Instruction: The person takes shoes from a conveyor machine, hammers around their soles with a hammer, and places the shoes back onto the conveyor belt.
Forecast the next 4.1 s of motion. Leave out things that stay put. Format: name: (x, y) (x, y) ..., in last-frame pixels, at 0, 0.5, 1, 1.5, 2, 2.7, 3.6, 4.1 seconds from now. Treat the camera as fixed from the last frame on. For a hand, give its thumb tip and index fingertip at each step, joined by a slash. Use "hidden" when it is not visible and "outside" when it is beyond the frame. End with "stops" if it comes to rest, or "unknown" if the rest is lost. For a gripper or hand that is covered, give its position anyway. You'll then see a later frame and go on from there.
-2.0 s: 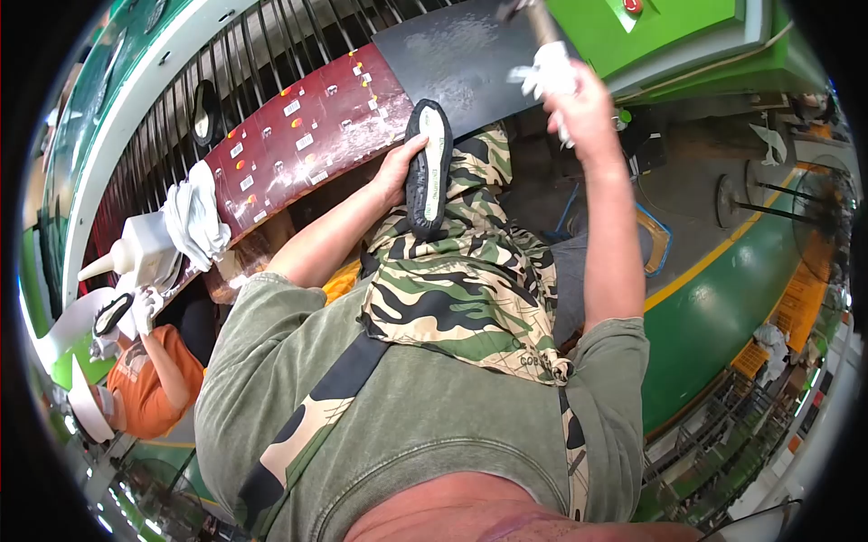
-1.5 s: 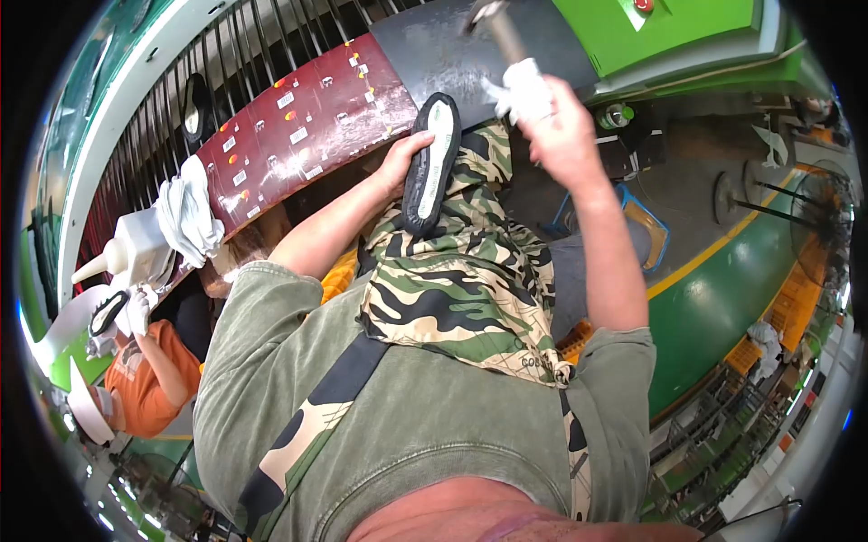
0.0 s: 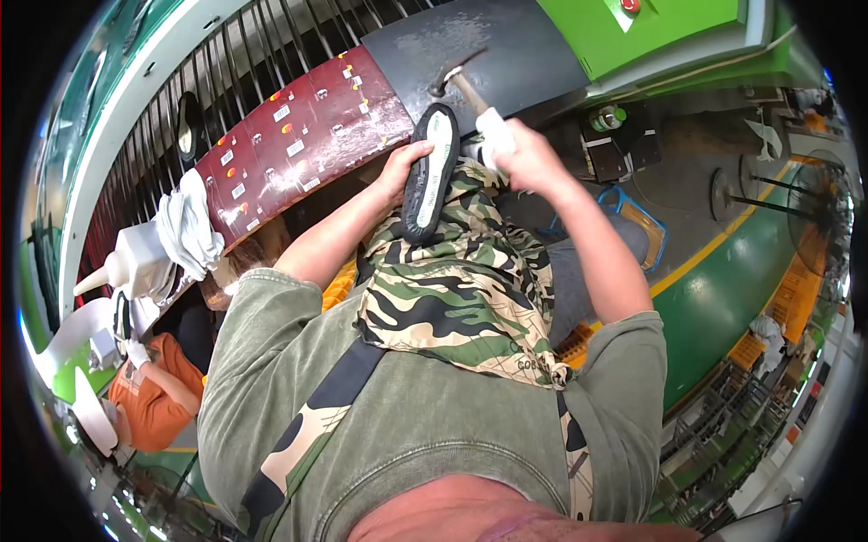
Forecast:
hammer with white cloth-wrapped handle: (477, 104) (519, 69) (583, 68) (487, 120) (553, 76) (504, 121) (693, 76) (634, 86)
black shoe with white sole: (430, 173) (430, 172) (429, 173) (430, 172) (409, 84) (428, 137) (448, 138) (448, 135)
left hand: (427, 141)/(440, 152) (428, 143)/(440, 153) (427, 141)/(441, 151) (430, 141)/(441, 149) (400, 97)/(394, 75) (386, 146)/(418, 139) (439, 174)/(446, 161) (441, 170)/(447, 157)
right hand: (496, 148)/(499, 132) (513, 134)/(517, 122) (534, 107)/(543, 93) (501, 166)/(509, 154) (532, 122)/(553, 111) (508, 159)/(522, 150) (604, 88)/(622, 82) (569, 107)/(585, 96)

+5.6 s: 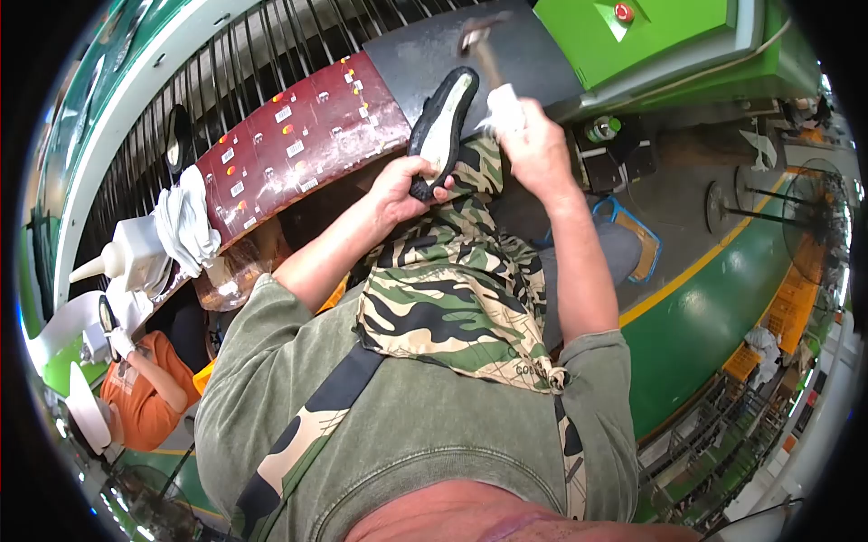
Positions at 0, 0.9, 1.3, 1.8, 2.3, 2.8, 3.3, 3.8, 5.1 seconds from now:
hammer with white cloth-wrapped handle: (495, 81) (524, 88) (532, 107) (488, 120) (496, 140) (502, 151) (500, 160) (496, 159) (563, 18)
black shoe with white sole: (442, 131) (438, 122) (436, 122) (433, 121) (391, 105) (256, 60) stops
black shoe with white sole: hidden hidden hidden hidden outside outside outside outside (449, 42)
left hand: (434, 168)/(448, 157) (426, 156)/(443, 144) (424, 154)/(442, 143) (423, 154)/(439, 142) (374, 135)/(391, 127) (252, 70)/(255, 71) (370, 12)/(368, 21) outside (459, 28)/(457, 8)
right hand: (504, 124)/(512, 108) (506, 133)/(515, 118) (496, 153)/(510, 135) (490, 167)/(503, 153) (488, 173)/(496, 166) (491, 183)/(496, 176) (488, 187)/(492, 180) (487, 191)/(494, 184) (534, 70)/(548, 58)

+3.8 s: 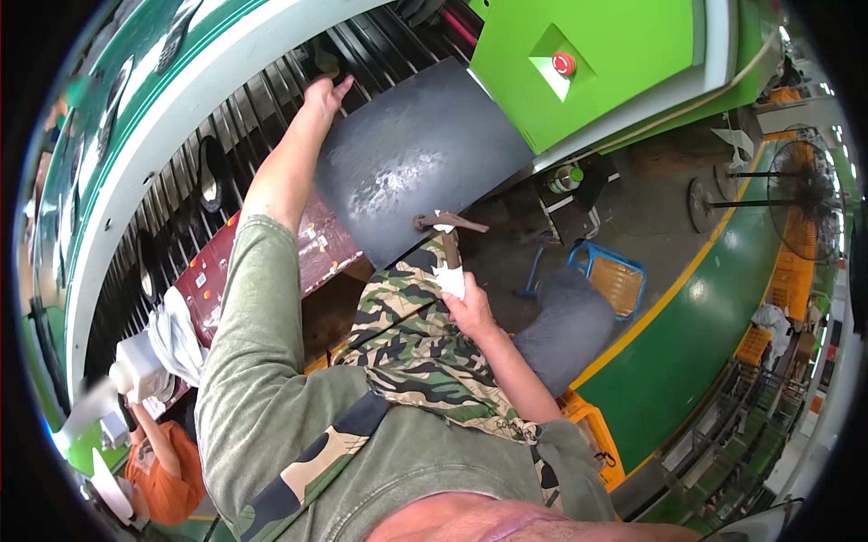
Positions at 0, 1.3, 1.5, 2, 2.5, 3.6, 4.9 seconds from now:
hammer with white cloth-wrapped handle: (452, 257) (469, 153) (441, 159) (397, 187) (458, 171) (498, 181) (430, 219)
black shoe with white sole: (324, 60) (362, 182) (359, 178) (367, 175) (361, 185) (368, 302) (375, 299)
left hand: (333, 73)/(334, 68) (372, 155)/(367, 127) (371, 150)/(366, 126) (384, 146)/(378, 124) (375, 169)/(370, 143) (373, 272)/(383, 271) (377, 270)/(389, 270)
right hand: (446, 294)/(453, 283) (445, 231)/(462, 203) (437, 240)/(451, 217) (446, 233)/(455, 200) (443, 233)/(457, 212) (475, 236)/(480, 217) (433, 272)/(438, 253)

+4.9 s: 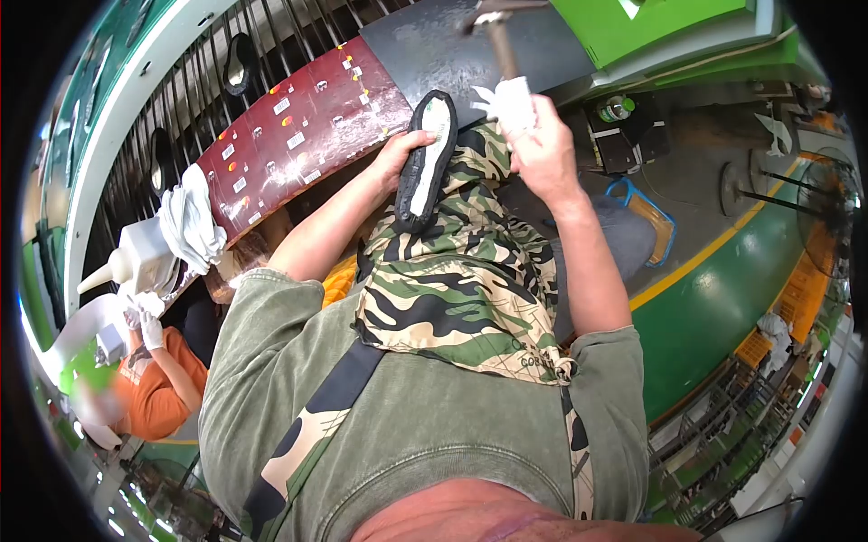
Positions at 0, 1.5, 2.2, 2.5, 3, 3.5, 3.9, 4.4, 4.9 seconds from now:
hammer with white cloth-wrapped handle: (509, 70) (544, 98) (511, 53) (463, 100) (488, 68) (478, 104) (492, 109) (526, 82) (497, 108)
black shoe with white sole: (426, 160) (422, 160) (423, 159) (423, 161) (423, 161) (424, 161) (423, 156) (406, 83) (427, 118)
left hand: (430, 137)/(440, 143) (424, 133)/(435, 140) (424, 134)/(435, 142) (426, 132)/(437, 140) (426, 135)/(438, 141) (426, 136)/(438, 142) (425, 126)/(434, 130) (385, 102)/(379, 86) (391, 131)/(419, 125)
right hand: (504, 121)/(510, 107) (525, 153)/(541, 124) (512, 99)/(513, 84) (490, 121)/(492, 98) (490, 123)/(495, 106) (487, 145)/(493, 134) (495, 152)/(503, 145) (513, 135)/(530, 116) (506, 153)/(517, 140)

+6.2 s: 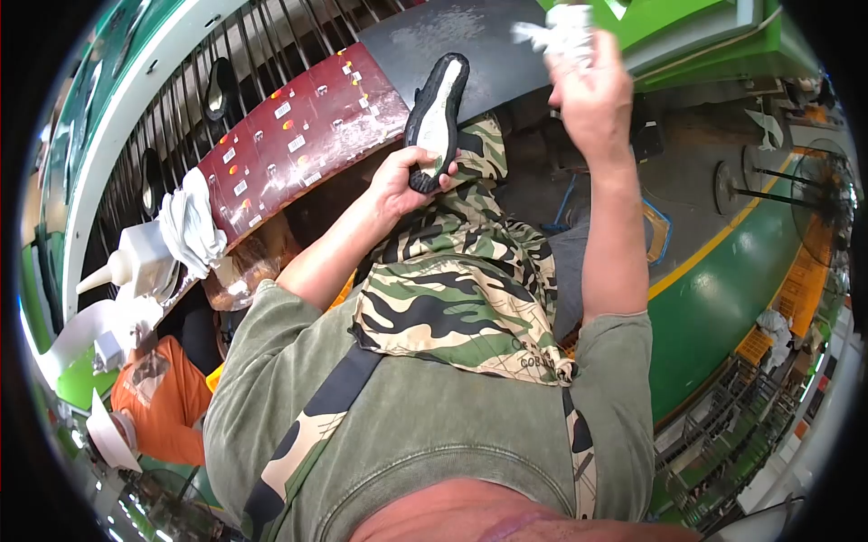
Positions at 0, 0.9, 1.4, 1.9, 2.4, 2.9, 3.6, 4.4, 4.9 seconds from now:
hammer with white cloth-wrapped handle: (570, 27) (543, 57) (537, 48) (554, 80) (483, 101) (539, 73) (515, 86) (503, 69) (508, 109)
right hand: (548, 58)/(561, 44) (530, 99)/(539, 91) (522, 85)/(537, 74) (506, 116)/(522, 104) (490, 141)/(502, 128) (515, 125)/(524, 116) (507, 141)/(515, 130) (504, 104)/(517, 100) (493, 154)/(500, 144)

